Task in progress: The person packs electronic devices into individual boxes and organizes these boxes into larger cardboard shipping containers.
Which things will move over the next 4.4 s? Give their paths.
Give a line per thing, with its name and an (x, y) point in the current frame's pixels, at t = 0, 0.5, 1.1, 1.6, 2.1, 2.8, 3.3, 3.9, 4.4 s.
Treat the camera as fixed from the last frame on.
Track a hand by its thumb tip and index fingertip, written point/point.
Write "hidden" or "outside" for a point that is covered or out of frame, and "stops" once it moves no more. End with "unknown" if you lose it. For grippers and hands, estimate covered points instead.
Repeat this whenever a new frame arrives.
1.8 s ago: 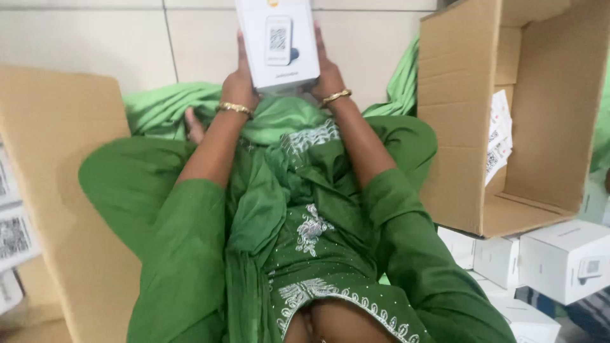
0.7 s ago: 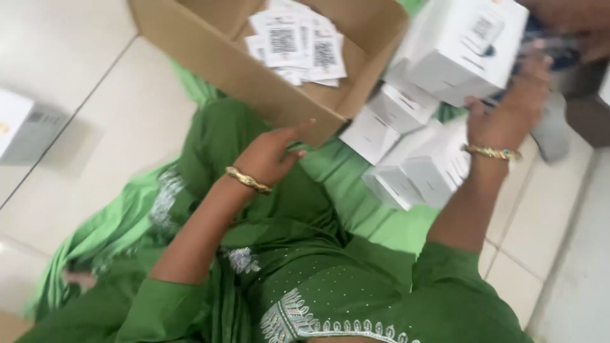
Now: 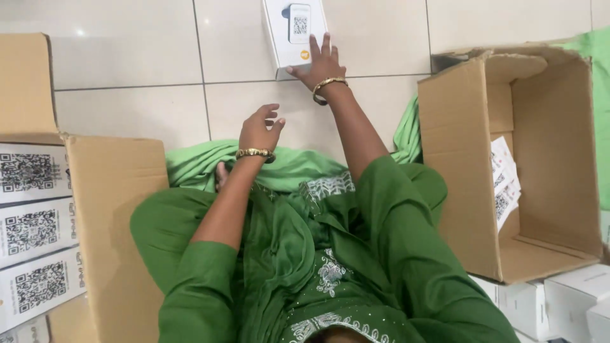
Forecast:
white product box: (297, 34) (312, 73) (318, 90) (297, 90) (294, 90) (308, 109) (307, 110) (296, 138) (296, 138)
QR code card: hidden hidden hidden hidden hidden hidden (310, 106) (378, 118) (551, 190)
left hand: (282, 122)/(276, 106) (295, 107)/(272, 91) (284, 104)/(270, 97) (283, 108)/(265, 95) (280, 114)/(268, 104) (285, 122)/(275, 104) (292, 135)/(276, 101) (362, 146)/(348, 113) (432, 158)/(442, 131)
right hand: (289, 72)/(312, 32) (323, 87)/(348, 54) (325, 111)/(355, 93) (317, 118)/(339, 89) (319, 110)/(321, 115) (347, 140)/(386, 128) unknown

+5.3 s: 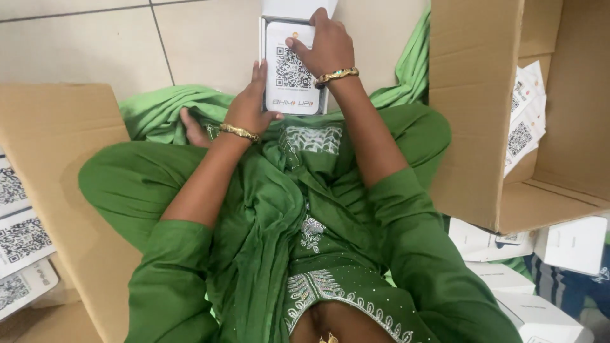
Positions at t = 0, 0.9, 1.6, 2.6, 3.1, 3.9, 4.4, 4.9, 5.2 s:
white product box: (294, 65) (144, 114) (144, 114) (144, 114) (144, 114) (267, 93) (242, 101) (250, 102) (254, 99)
white QR speaker device: (293, 69) (195, 112) outside outside outside hidden hidden hidden hidden
left hand: (280, 119)/(259, 57) (194, 76)/(171, 37) outside outside outside (192, 82)/(188, 69) (209, 123)/(180, 51) (215, 121)/(200, 65) (216, 115)/(202, 61)
right hand: (290, 40)/(316, 23) (220, 45)/(219, 29) outside (24, 275)/outside outside (344, 12)/(299, 25) (277, 99)/(273, 38) (269, 110)/(268, 63) (271, 104)/(274, 59)

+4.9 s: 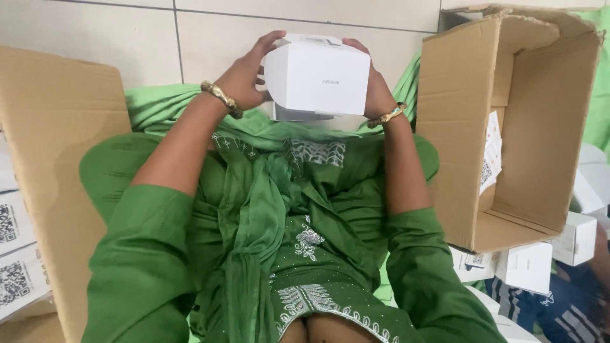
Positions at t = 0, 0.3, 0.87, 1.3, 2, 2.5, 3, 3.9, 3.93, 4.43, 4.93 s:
white product box: (315, 80) (317, 78) (294, 82) (288, 57) (288, 66) (291, 64) (522, 168) (494, 270) (493, 267) (502, 267) (502, 267)
left hand: (277, 94)/(281, 31) (277, 88)/(282, 28) (253, 85)/(268, 43) (276, 103)/(269, 89) (271, 115)/(241, 61) (269, 102)/(237, 37) (436, 145)/(490, 129) (455, 271)/(491, 267) (456, 267)/(492, 261) (331, 88)/(334, 66) (329, 89)/(328, 71)
right hand: (335, 91)/(347, 41) (336, 85)/(352, 39) (328, 93)/(323, 53) (305, 94)/(318, 70) (306, 112)/(317, 62) (304, 103)/(330, 37) (481, 179)/(568, 180) (478, 276)/(500, 272) (480, 274)/(501, 270) (422, 86)/(437, 61) outside

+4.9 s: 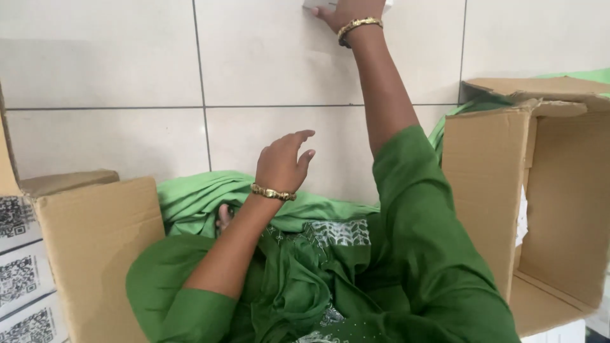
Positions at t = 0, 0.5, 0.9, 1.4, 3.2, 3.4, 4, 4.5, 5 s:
white product box: (329, 4) (312, 97) (314, 111) (298, 96) (316, 122) (315, 123) (315, 146) (315, 146) (344, 163)
QR code card: hidden hidden hidden hidden (319, 115) (319, 119) (474, 151) outside outside
left hand: (312, 156)/(312, 137) (294, 118)/(263, 91) (293, 115)/(271, 95) (286, 110)/(248, 98) (292, 137)/(279, 98) (295, 145)/(278, 99) (432, 185)/(429, 155) (517, 164)/(547, 124) (332, 189)/(321, 139)
right hand: (312, 18)/(343, 11) (316, 111)/(350, 80) (335, 129)/(347, 116) (320, 110)/(339, 104) (375, 82)/(393, 77) (320, 137)/(354, 110) (478, 175)/(507, 153) (564, 189)/(579, 184) (439, 173)/(445, 156)

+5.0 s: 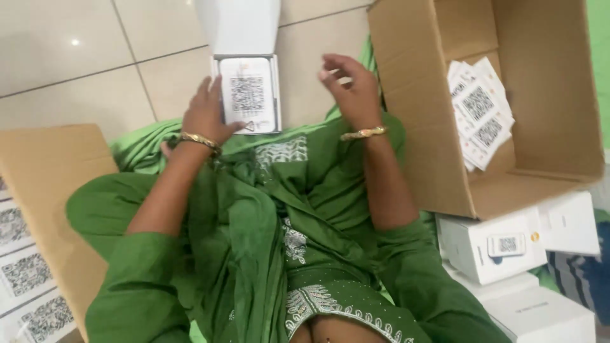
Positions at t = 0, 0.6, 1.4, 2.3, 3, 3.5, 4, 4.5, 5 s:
white product box: (245, 92) (241, 85) (167, 89) outside outside outside (140, 171) (133, 175) (181, 169)
white QR speaker device: (246, 94) (230, 90) (204, 110) outside outside outside stops
left hand: (245, 124)/(217, 73) (249, 132)/(219, 86) (228, 121)/(173, 60) outside (2, 165)/outside (23, 194)/outside (166, 58)/(181, 56) (222, 150)/(199, 77) (231, 141)/(208, 93)
right hand: (323, 75)/(328, 58) (239, 63)/(261, 43) (240, 69)/(239, 45) outside outside (194, 76)/(195, 53) (299, 17)/(271, 35) (273, 118)/(267, 73) (277, 116)/(263, 88)

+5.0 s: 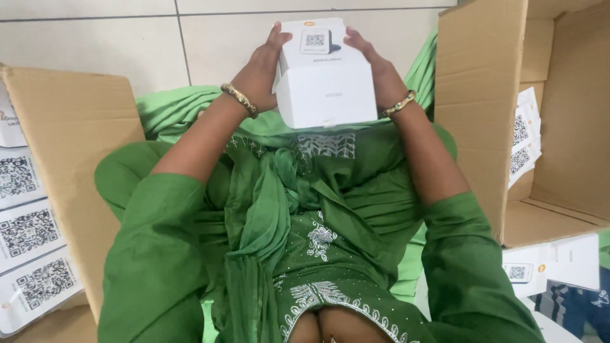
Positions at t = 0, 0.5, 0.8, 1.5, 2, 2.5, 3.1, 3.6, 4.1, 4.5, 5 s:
white product box: (324, 74) (317, 44) (314, 41) (315, 43) (328, 17) (459, 36) (608, 283) (588, 247) hidden hidden hidden
left hand: (290, 92)/(287, 32) (272, 58)/(260, 30) (297, 85)/(292, 76) (292, 87)/(269, 54) (281, 78)/(289, 18) (322, 89)/(347, 42) (478, 241)/(533, 253) (357, 62)/(365, 39) (295, 38)/outside (283, 57)/(283, 19) (264, 36)/outside
right hand: (348, 73)/(346, 39) (341, 69)/(351, 35) (330, 93)/(332, 64) (333, 95)/(336, 58) (330, 83)/(348, 19) (375, 102)/(427, 46) (506, 276)/(560, 281) (490, 110)/(519, 89) unknown

